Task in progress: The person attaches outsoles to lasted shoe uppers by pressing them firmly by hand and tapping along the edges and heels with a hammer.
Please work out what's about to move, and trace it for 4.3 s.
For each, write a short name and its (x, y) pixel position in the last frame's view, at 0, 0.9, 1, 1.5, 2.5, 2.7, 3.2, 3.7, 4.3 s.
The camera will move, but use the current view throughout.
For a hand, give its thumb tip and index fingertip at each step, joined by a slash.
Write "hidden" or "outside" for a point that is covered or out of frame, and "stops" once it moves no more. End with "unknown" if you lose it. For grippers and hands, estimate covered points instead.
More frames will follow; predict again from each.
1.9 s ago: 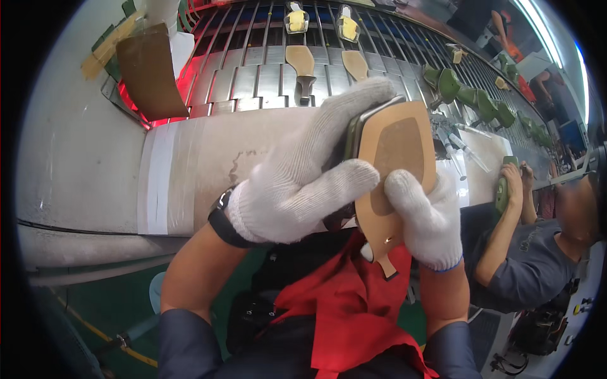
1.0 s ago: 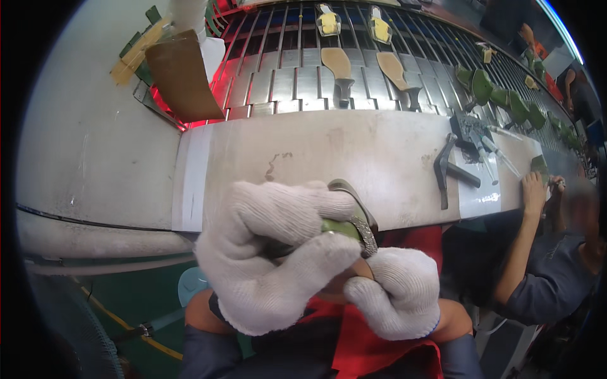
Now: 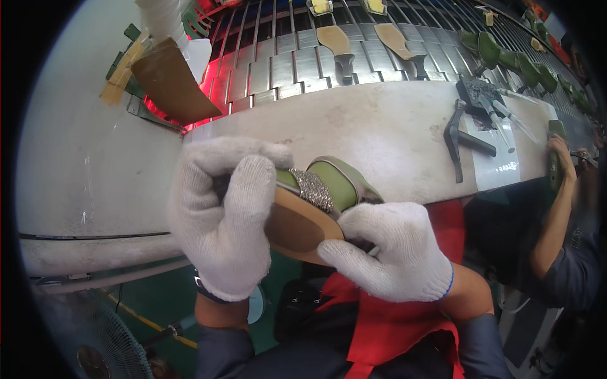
green lasted shoe upper with silver straps: (318, 188) (353, 181) (353, 180) (344, 161) (325, 169) (342, 170) (356, 174) stops
tan outsole with silver heel: (299, 229) (373, 181) (375, 180) (364, 177) (345, 168) (365, 172) (385, 174) stops
left hand: (246, 160)/(259, 151) (322, 76)/(360, 100) (329, 79)/(366, 105) (307, 80)/(370, 107) (325, 82)/(345, 90) (341, 77)/(355, 91) (365, 80)/(372, 80) (380, 92)/(384, 83) (371, 101)/(370, 82)
right hand: (324, 252)/(341, 237) (390, 194)/(398, 153) (390, 182)/(395, 135) (380, 160)/(362, 130) (358, 107)/(351, 96) (360, 104)/(369, 97) (375, 115)/(378, 99) (366, 136)/(375, 118) (372, 148)/(378, 112)

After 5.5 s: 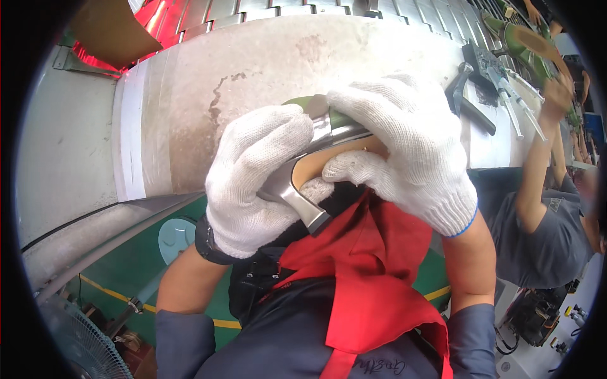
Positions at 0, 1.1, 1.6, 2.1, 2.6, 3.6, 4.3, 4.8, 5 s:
green lasted shoe upper with silver straps: (327, 125) (339, 103) (368, 103) (372, 106) (368, 107) (376, 83) (380, 101) (373, 103) (351, 110)
tan outsole with silver heel: (327, 161) (342, 151) (390, 110) (389, 108) (387, 105) (390, 87) (395, 95) (383, 119) (371, 130)
dark cobbler's hammer: (462, 99) (462, 99) (451, 130) (472, 126) (469, 112) (469, 106) (463, 145) (400, 204) (417, 202)
left hand: (321, 182)/(305, 123) (348, 186)/(325, 114) (362, 141)/(378, 53) (355, 143)/(386, 61) (353, 143)/(380, 65) (348, 151)/(387, 69) (366, 144)/(383, 63) (358, 146)/(381, 59) (338, 142)/(349, 74)
right hand: (346, 165)/(338, 96) (375, 118)/(386, 53) (448, 129)/(444, 99) (439, 135)/(432, 108) (431, 127)/(422, 100) (442, 125)/(436, 89) (418, 150)/(413, 120) (347, 193)/(363, 160) (365, 196)/(385, 160)

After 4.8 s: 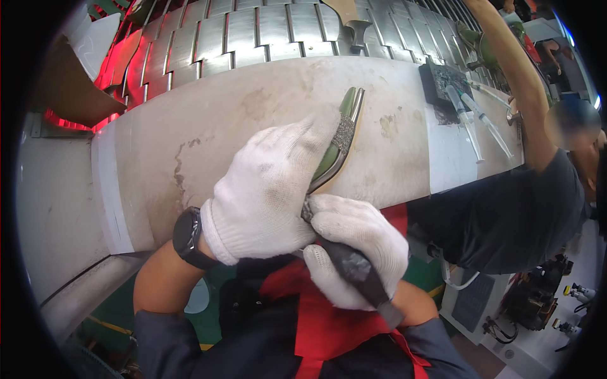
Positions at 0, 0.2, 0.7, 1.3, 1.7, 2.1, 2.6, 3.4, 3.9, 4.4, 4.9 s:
green lasted shoe upper with silver straps: (329, 156) (309, 165) (316, 157) (300, 139) (293, 139) (351, 212) (231, 225) (234, 181) (232, 175) (238, 179) (237, 184)
tan outsole with silver heel: (340, 171) (329, 183) (329, 183) (327, 157) (334, 140) (373, 205) (268, 199) (272, 178) (269, 169) (275, 177) (275, 175)
dark cobbler's hammer: (349, 261) (365, 257) (343, 258) (418, 170) (438, 189) (529, 358) (415, 358) (346, 240) (344, 321) (351, 197) (343, 152)
left hand: (320, 196)/(334, 112) (300, 196)/(305, 129) (301, 181)/(303, 132) (305, 178)/(291, 85) (357, 189)/outside (399, 221)/(431, 96) (327, 285)/(324, 273) (287, 232)/(275, 226) (287, 232)/(279, 223) (300, 231)/(278, 232) (296, 238)/(280, 245)
right hand: (311, 243)/(319, 218) (327, 244)/(337, 219) (319, 261)/(314, 237) (396, 157)/(387, 144) (402, 167)/(392, 146) (441, 353)/(494, 278) (370, 341)/(371, 315) (316, 264)/(314, 230) (312, 306)/(299, 296) (339, 209)/(327, 190) (319, 192)/(309, 173)

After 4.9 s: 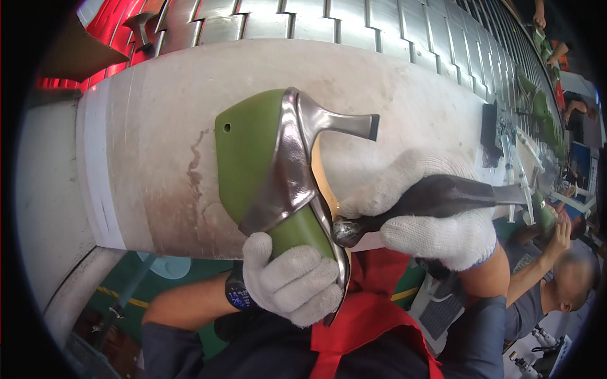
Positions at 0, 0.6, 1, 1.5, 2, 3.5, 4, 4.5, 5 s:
green lasted shoe upper with silver straps: (275, 189) (285, 187) (280, 184) (272, 187) (274, 198) (269, 205) (167, 150) (329, 234) outside
tan outsole with silver heel: (326, 189) (345, 168) (338, 169) (325, 159) (327, 182) (326, 186) (208, 168) (292, 236) (423, 9)
dark cobbler's hammer: (427, 201) (416, 213) (416, 175) (420, 156) (444, 303) (397, 337) (433, 164) stops
left hand: (337, 264)/(330, 283) (345, 284)/(348, 287) (339, 273)/(343, 279) (330, 253)/(335, 263) (321, 249)/(329, 261) (335, 254)/(330, 257) (108, 245)/(130, 153) (224, 225)/(229, 144) (284, 210)/(277, 182)
right hand: (385, 234)/(373, 202) (365, 219)/(369, 177) (357, 208)/(348, 155) (344, 195)/(340, 174) (390, 314)/(409, 278) (378, 343)/(394, 330) (385, 243)/(400, 215) (396, 247)/(351, 202) (450, 9)/(457, 11)

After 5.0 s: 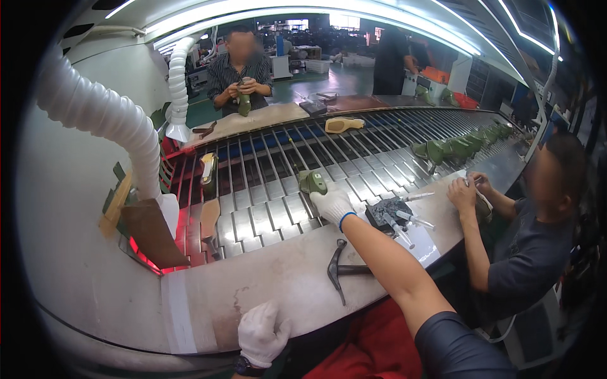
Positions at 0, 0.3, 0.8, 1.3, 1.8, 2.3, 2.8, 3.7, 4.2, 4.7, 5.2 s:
tan outsole with silver heel: (311, 194) (310, 202) (325, 209) stops
green lasted shoe upper with silver straps: (208, 170) (208, 170) (208, 170) (208, 170) (208, 170) (207, 169) (217, 213) (224, 291) (223, 293) (221, 301) (221, 301)
tan outsole with silver heel: (210, 222) (210, 222) (210, 222) (215, 215) (299, 210) (294, 214) (300, 217) (293, 261) (286, 264) (283, 267) (292, 266)
left hand: (289, 319)/(277, 302) (285, 320)/(274, 304) (261, 300)/(246, 279) (225, 232)/(210, 225) (255, 211)/(246, 201) (210, 179)/(193, 176) (213, 239)/(194, 217) (241, 328)/(208, 305) (250, 335)/(221, 316) (308, 359)/(306, 358) (257, 351)/(245, 338)
right hand: (317, 185)/(326, 178) (311, 204)/(324, 190) (304, 247)/(302, 243) (278, 231)/(279, 227) (297, 228)/(293, 223) (291, 243)/(294, 213) (289, 230)/(297, 207) (292, 259)/(296, 280) (281, 270)/(290, 282) (287, 266)/(294, 278) (294, 287)/(299, 287)

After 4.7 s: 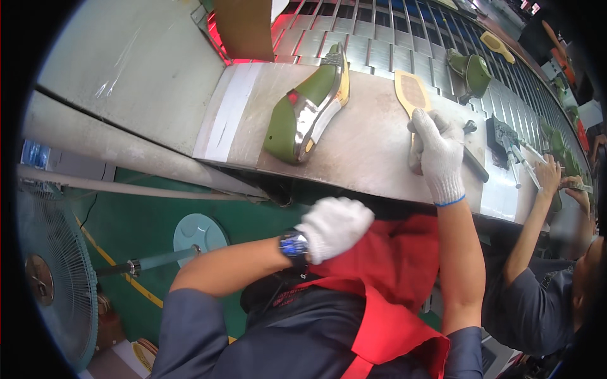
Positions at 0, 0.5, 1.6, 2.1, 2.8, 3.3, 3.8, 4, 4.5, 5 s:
green lasted shoe upper with silver straps: (308, 109) (308, 109) (361, 107) (393, 116) (381, 109) (366, 96) (379, 97) (378, 102) (379, 69) (336, 137)
tan outsole with silver heel: (414, 104) (423, 109) (450, 197) (431, 164) (418, 90) (416, 92) (436, 100) (438, 104) (409, 80) (325, 19)
left hand: (354, 223)/(353, 221) (323, 181)/(322, 157) (362, 72)/(353, 23) (400, 112)/(418, 74) (418, 149)/(406, 77) (408, 114)/(426, 65) (398, 14)/(430, 29) (406, 21)/(430, 29) (371, 59)/(396, 36) (320, 102)/(300, 82)
right hand: (418, 106)/(415, 124) (405, 134)/(407, 139) (428, 214)/(411, 204) (396, 208)/(371, 195) (385, 199)/(357, 197) (403, 193)/(371, 179) (450, 110)/(411, 111) (451, 110)/(415, 111) (435, 141)/(389, 151) (322, 216)/(328, 213)

